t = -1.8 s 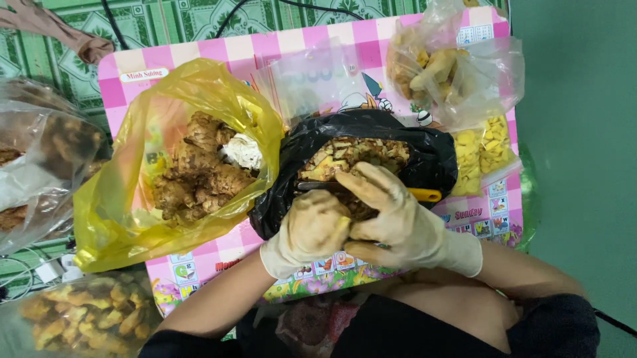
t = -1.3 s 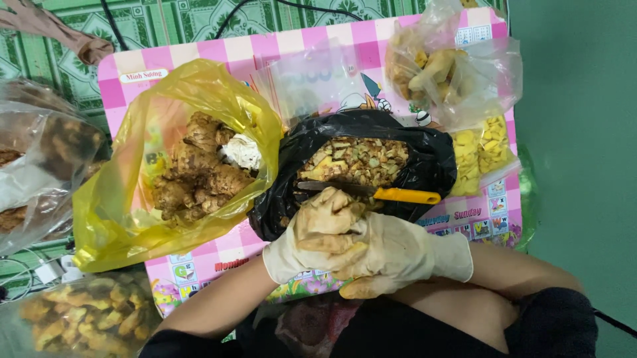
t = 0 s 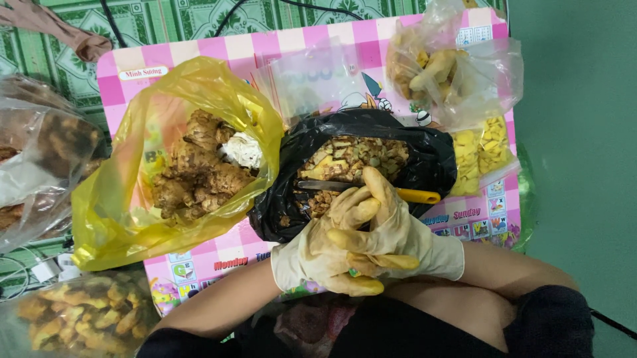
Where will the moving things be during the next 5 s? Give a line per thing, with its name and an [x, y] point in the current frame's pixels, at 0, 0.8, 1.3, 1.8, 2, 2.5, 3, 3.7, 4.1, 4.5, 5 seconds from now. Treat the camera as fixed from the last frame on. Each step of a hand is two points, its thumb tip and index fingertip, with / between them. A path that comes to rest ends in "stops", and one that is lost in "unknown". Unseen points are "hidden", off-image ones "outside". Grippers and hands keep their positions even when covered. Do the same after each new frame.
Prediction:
left hand: [376, 288]/[383, 207] [380, 296]/[401, 262] [379, 325]/[396, 263] outside outside [407, 220]/[359, 121] [396, 210]/[371, 100] [428, 169]/[489, 126] [405, 167]/[524, 150] [437, 260]/[519, 125] [472, 232]/[488, 242]
right hand: [348, 260]/[333, 231] [354, 261]/[335, 217] [370, 266]/[359, 213] [405, 234]/[400, 172] [415, 247]/[413, 182] [383, 250]/[380, 214] [369, 244]/[376, 236] [417, 194]/[431, 201] [428, 188]/[439, 188] [440, 190]/[441, 180] [488, 203]/[457, 194]

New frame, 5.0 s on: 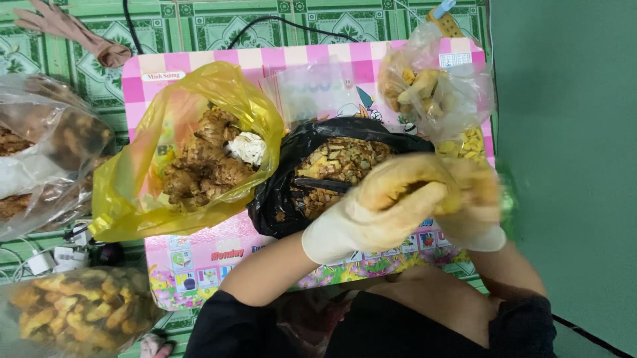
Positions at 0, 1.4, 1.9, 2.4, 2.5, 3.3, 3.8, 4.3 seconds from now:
knife with yellow handle: [338, 186] [338, 186] [338, 186] [338, 186] [338, 186] [362, 190] [380, 174] [386, 161]
partly peeled ginger piece: [320, 161] [320, 161] [320, 161] [320, 161] [320, 161] [320, 161] [326, 169] [333, 177]
left hand: [441, 186]/[454, 195] [433, 176]/[434, 171] [398, 172]/[414, 167] [434, 209]/[436, 203] [433, 211]/[441, 207] [288, 174]/[304, 155] [317, 162]/[330, 140] [332, 183]/[346, 165]
right hand: [465, 186]/[438, 179] [585, 239]/[476, 205] [523, 193]/[450, 159] [510, 256]/[492, 163] [513, 255]/[494, 156] [372, 194]/[368, 182] [394, 192]/[377, 157] [404, 180]/[384, 153]

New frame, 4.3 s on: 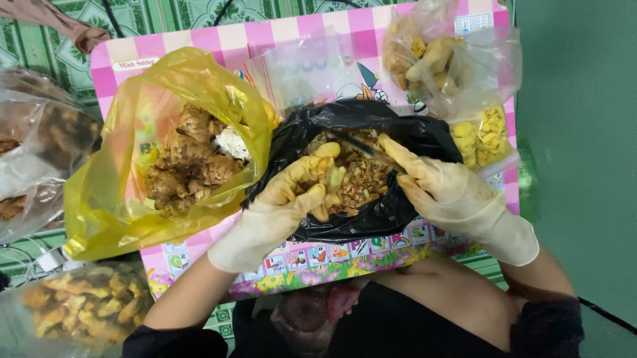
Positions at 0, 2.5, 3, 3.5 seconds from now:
knife with yellow handle: [388, 162] [347, 218] stops
left hand: [327, 192]/[342, 171] [326, 222]/[336, 222] [333, 219]/[338, 221] [328, 229]/[320, 233]
right hand: [410, 179]/[387, 150] [363, 227]/[343, 188] [347, 215]/[330, 186] [348, 221]/[331, 195]

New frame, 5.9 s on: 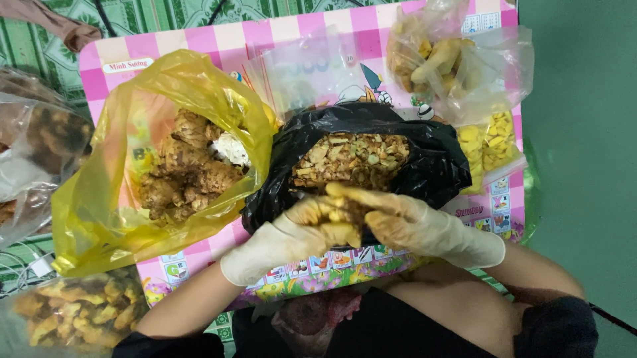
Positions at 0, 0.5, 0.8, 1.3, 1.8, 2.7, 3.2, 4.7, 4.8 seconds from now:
knife with yellow handle: [366, 211] [352, 249] [356, 245] [353, 243] [373, 200] [357, 230] [354, 225] [375, 187] [373, 190]
partly peeled ginger piece: [336, 219] [334, 215] [334, 212] [336, 208] [332, 201] [334, 206] [331, 205] [333, 194] [333, 194]
left hand: [346, 235]/[352, 235] [325, 212]/[342, 197] [328, 208]/[348, 181] [335, 225]/[345, 189] [322, 200]/[337, 175] [339, 211]/[349, 177] [342, 239]/[349, 171] [345, 230]/[334, 163] [345, 229]/[333, 162]
right hand: [371, 226]/[339, 194] [359, 257]/[346, 209] [368, 250]/[350, 209] [358, 243]/[342, 221] [387, 218]/[374, 178] [369, 235]/[355, 207] [364, 227]/[351, 212] [390, 203]/[370, 177] [385, 206]/[366, 179]

